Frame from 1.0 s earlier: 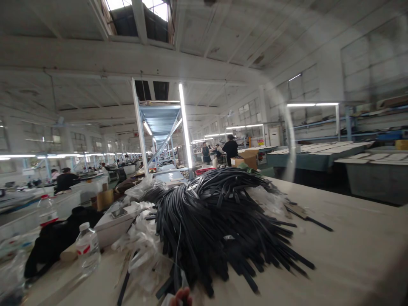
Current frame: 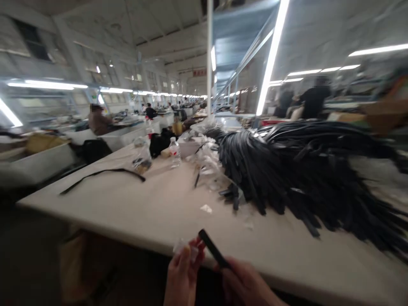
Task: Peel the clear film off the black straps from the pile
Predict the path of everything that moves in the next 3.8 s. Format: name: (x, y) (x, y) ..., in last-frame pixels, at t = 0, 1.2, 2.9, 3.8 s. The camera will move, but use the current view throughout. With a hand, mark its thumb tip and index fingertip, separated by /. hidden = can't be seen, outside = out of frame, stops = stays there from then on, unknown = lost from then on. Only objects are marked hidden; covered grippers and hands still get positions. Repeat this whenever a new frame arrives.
black strap: (215, 252) (195, 266) (207, 285) outside
clear film sleeve: (183, 250) (165, 263) (173, 280) outside
left hand: (182, 242)/(186, 241) (179, 260)/(185, 258) (179, 271)/(185, 269) (102, 275)/(108, 265)
right hand: (221, 267)/(218, 279) (199, 268)/(193, 259) (220, 281)/(208, 287) unknown

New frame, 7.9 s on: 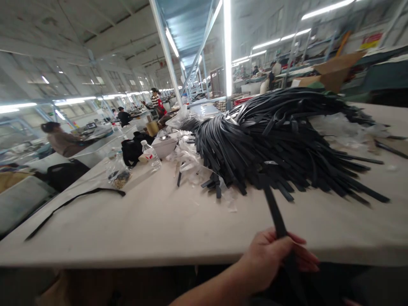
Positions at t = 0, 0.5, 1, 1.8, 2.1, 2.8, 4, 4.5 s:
black strap: (284, 242) (287, 237) (289, 233) (259, 233) (260, 234) (268, 253) (260, 240) (174, 277)
clear film sleeve: (221, 182) (221, 182) (221, 182) (210, 185) (211, 183) (218, 189) (213, 176) (75, 277)
left hand: (292, 238)/(302, 243) (245, 260)/(238, 232) (163, 205)/(162, 209) (211, 214)/(213, 211) (234, 216)/(237, 219) (236, 208)/(237, 212) (261, 237)/(265, 237) (117, 274)/(115, 264)

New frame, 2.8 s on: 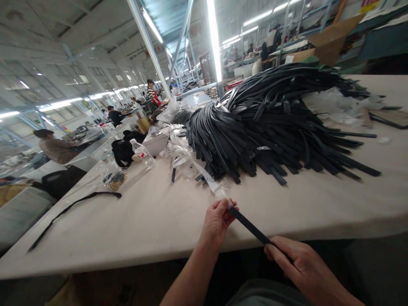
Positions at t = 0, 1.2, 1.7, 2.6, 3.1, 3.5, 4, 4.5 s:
black strap: (261, 238) (253, 227) (167, 272) (195, 278) (182, 278) (187, 284) (184, 299) outside
clear film sleeve: (209, 181) (202, 168) (58, 289) (152, 292) (162, 284) (164, 282) (167, 301) outside
left hand: (227, 198)/(230, 201) (253, 224)/(258, 223) (106, 278)/(105, 269) (156, 292)/(155, 289) (175, 278)/(175, 281) (174, 278)/(175, 276) (150, 297)/(160, 284) outside/(105, 292)

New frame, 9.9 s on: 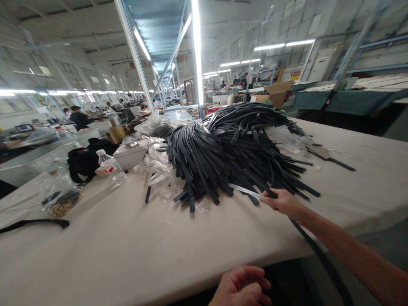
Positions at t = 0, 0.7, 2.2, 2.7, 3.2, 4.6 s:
black strap: (316, 248) outside outside outside outside outside
clear film sleeve: (245, 191) (254, 239) (252, 239) (253, 239) (255, 241) hidden
left hand: (263, 289)/(263, 275) (297, 291)/(303, 298) (290, 277)/(283, 284) (288, 276)/(290, 280) (290, 282)/(293, 290) outside
right hand: (258, 196)/(264, 202) (299, 298)/outside outside unknown

